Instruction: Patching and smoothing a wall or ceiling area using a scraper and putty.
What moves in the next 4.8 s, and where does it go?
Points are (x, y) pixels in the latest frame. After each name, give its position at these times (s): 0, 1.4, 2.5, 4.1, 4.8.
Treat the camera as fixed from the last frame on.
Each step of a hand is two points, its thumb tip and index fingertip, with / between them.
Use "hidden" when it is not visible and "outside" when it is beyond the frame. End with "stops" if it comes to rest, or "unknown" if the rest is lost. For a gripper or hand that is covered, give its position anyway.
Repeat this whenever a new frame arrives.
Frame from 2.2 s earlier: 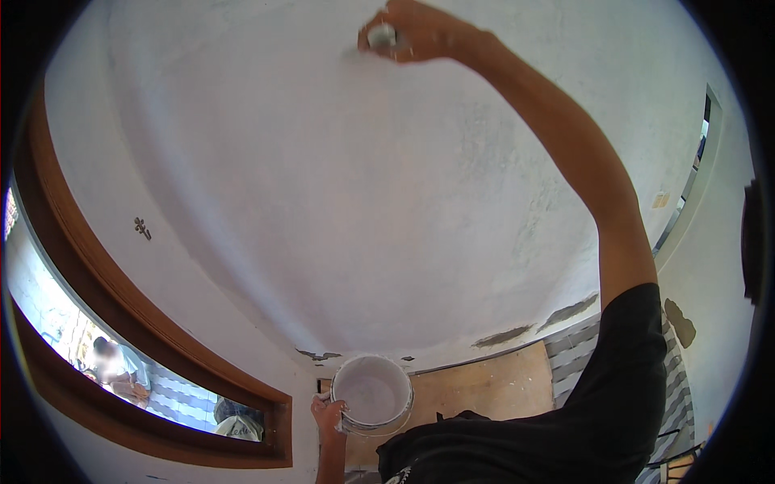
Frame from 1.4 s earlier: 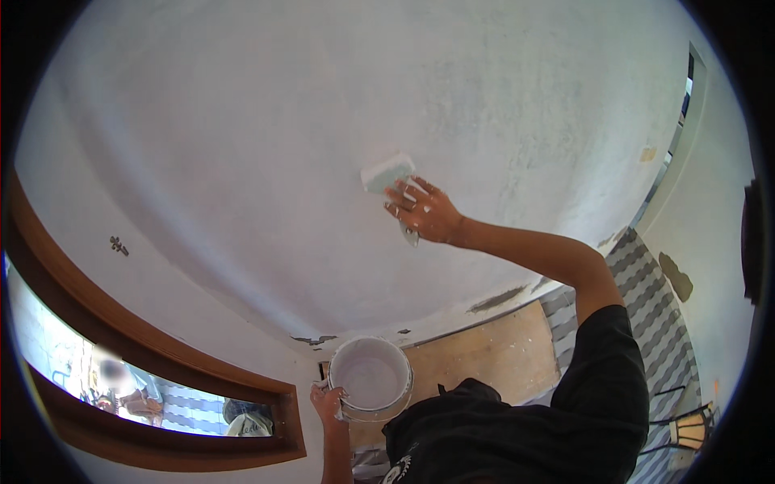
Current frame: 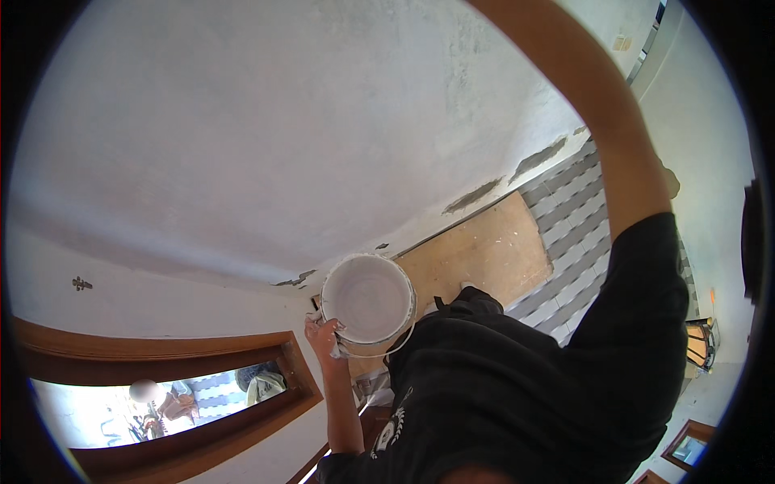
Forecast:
blue and white paint bucket: (368, 301) (405, 272) (433, 249) (391, 236) (387, 246)
wide gray-green paintbrush: hidden (426, 268) (485, 204) outside hidden
left hand: (335, 322)/(325, 312) (394, 288)/(382, 282) (401, 274)/(388, 270) (354, 259)/(340, 255) (354, 271)/(339, 265)

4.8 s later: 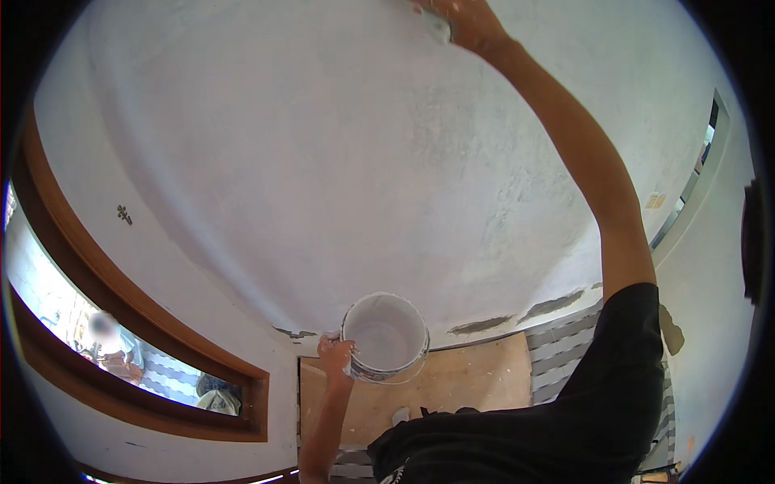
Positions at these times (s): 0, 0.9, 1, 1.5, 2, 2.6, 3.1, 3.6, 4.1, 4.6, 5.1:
blue and white paint bucket: (385, 336) (382, 346) (382, 347) (377, 356) (378, 354) (374, 351) (373, 347) (372, 346) (370, 349) (375, 349) (388, 364)
wide gray-green paintbrush: (431, 19) (427, 28) (429, 39) (436, 167) (425, 164) (441, 175) (443, 154) (438, 164) (440, 166) (427, 122) (402, 87)
left hand: (351, 344)/(341, 335) (348, 355)/(339, 345) (346, 357)/(336, 347) (343, 362)/(333, 356) (344, 362)/(335, 354) (339, 358)/(331, 349) (335, 351)/(327, 344) (338, 348)/(331, 339) (338, 351)/(331, 343) (341, 352)/(333, 344) (356, 371)/(346, 363)
right hand: (430, 18)/outside (432, 38)/(413, 29) (439, 46)/(416, 35) (443, 173)/(428, 162) (431, 175)/(414, 164) (446, 187)/(430, 175) (448, 169)/(432, 156) (452, 173)/(433, 159) (447, 179)/(434, 164) (429, 126)/(421, 116) (409, 100)/(391, 85)

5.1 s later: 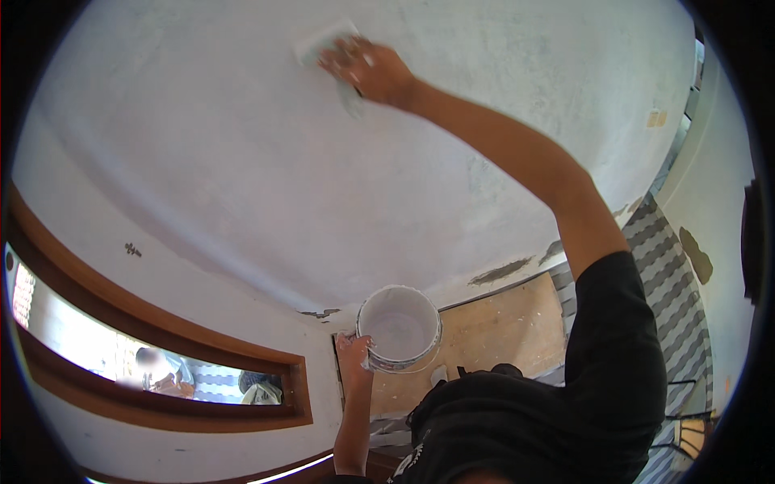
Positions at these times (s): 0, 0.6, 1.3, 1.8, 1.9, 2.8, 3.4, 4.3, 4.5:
blue and white paint bucket: (398, 327) (416, 358) (434, 366) (440, 334) (442, 331) (471, 310) (461, 308) (436, 217) (431, 183)
wide gray-green paintbrush: (334, 57) (431, 254) (527, 331) (528, 333) (523, 339) (458, 307) (475, 300) (465, 121) (449, 44)
left hand: (368, 338)/(358, 332) (391, 353)/(383, 355) (418, 360)/(404, 352) (417, 328)/(414, 318) (418, 326)/(417, 317) (457, 311)/(455, 298) (433, 310)/(426, 302) (369, 182)/(371, 185) (368, 141)/(374, 146)
right hand: (345, 67)/(322, 59) (433, 259)/(430, 248) (527, 330)/(530, 327) (541, 331)/(535, 327) (539, 334)/(531, 331) (449, 306)/(460, 299) (496, 278)/(475, 290) (483, 74)/(484, 88) (471, 14)/(469, 25)

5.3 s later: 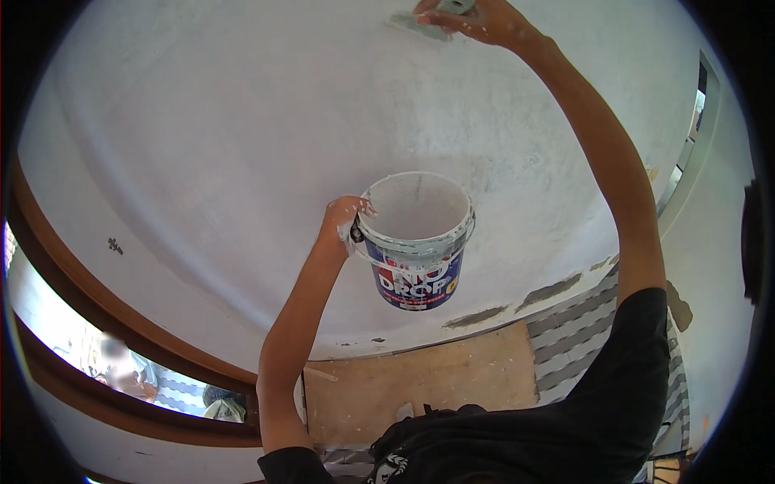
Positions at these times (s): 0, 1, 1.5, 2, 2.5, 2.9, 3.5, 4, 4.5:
blue and white paint bucket: (415, 241) (405, 250) (403, 253) stops
wide gray-green paintbrush: (434, 18) (437, 142) (432, 33) (410, 14) (444, 143) (442, 64) (455, 37) (472, 107) outside
left hand: (362, 202)/(366, 206) (358, 219)/(353, 218) (359, 222)/(353, 221) (354, 220)/(350, 223) (359, 225)/(354, 224) (362, 225)/(357, 223) (362, 228)/(359, 226) stops
right hand: (421, 15)/(427, 12) (450, 157)/(433, 139) (432, 39)/(426, 29) (433, 25)/(409, 11) (460, 162)/(440, 143) (453, 71)/(439, 60) (477, 54)/(455, 32) (482, 114)/(470, 101) outside

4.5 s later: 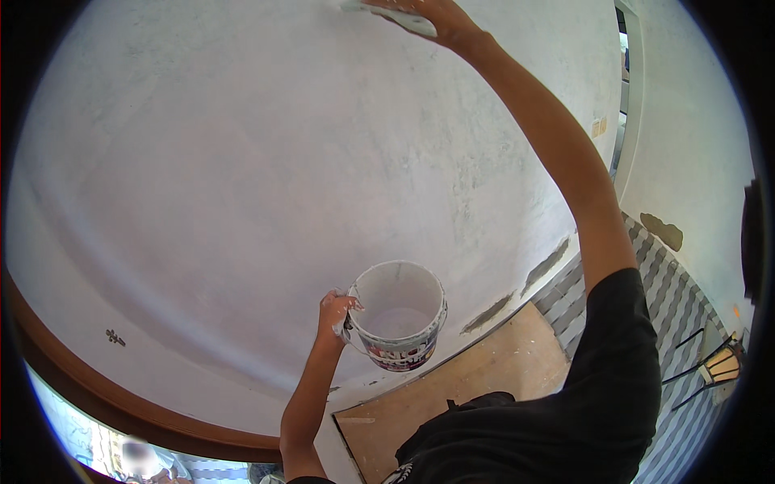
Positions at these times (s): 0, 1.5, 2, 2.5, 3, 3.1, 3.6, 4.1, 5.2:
blue and white paint bucket: (397, 315) (398, 318) (399, 315) (396, 317) (397, 317) (395, 319) (395, 319) (393, 322) (390, 332)
wide gray-green paintbrush: (390, 13) (412, 120) (409, 118) (411, 178) (382, 92) (386, 118) (427, 175) hidden (437, 15)
left hand: (353, 301)/(347, 298) (356, 310)/(350, 303) (354, 308)/(347, 302) (354, 312)/(347, 306) (352, 312)/(346, 307) (352, 313)/(346, 308) (350, 314)/(343, 310) (351, 316)/(344, 311) (352, 328)/(346, 324)
right hand: (388, 17)/(368, 4) (428, 130)/(407, 117) (419, 121)/(397, 112) (424, 181)/(405, 170) (397, 103)/(374, 90) (406, 126)/(384, 114) (432, 180)/(413, 174) (378, 46)/(364, 30) (419, 19)/(409, 5)

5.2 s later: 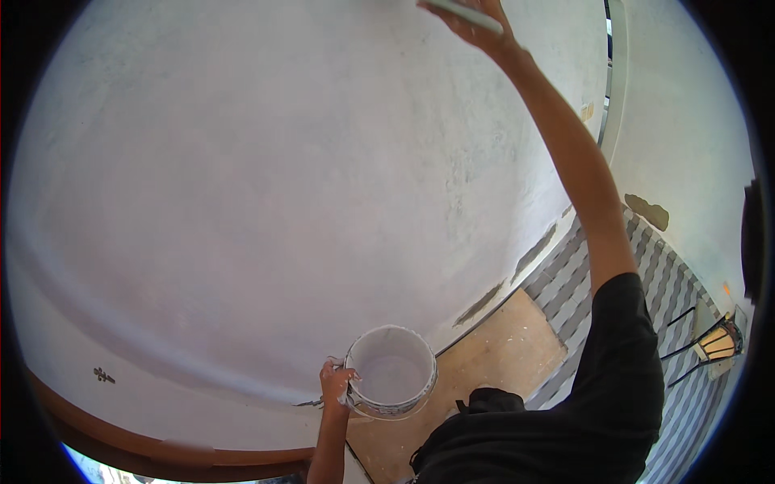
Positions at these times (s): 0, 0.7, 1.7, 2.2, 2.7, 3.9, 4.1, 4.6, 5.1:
blue and white paint bucket: (390, 370) (391, 360) (396, 361) (390, 360) (381, 363) (383, 357) (377, 343) (389, 333) (390, 338)
wide gray-green paintbrush: (454, 10) (372, 7) (297, 44) (404, 218) (420, 349) (383, 353) (395, 326) (397, 258) outside
left hand: (351, 370)/(343, 365) (350, 366)/(341, 361) (353, 370)/(343, 365) (353, 366)/(344, 358) (354, 371)/(345, 368) (353, 363)/(345, 359) (343, 351)/(336, 346) (341, 334)/(336, 330) (344, 342)/(334, 338)
right hand: (426, 12)/outside (382, 6)/outside (318, 43)/(288, 28) (401, 230)/(388, 218) (421, 341)/(418, 343) (387, 351)/(381, 347) (409, 314)/(399, 315) (426, 246)/(410, 249) (264, 27)/outside

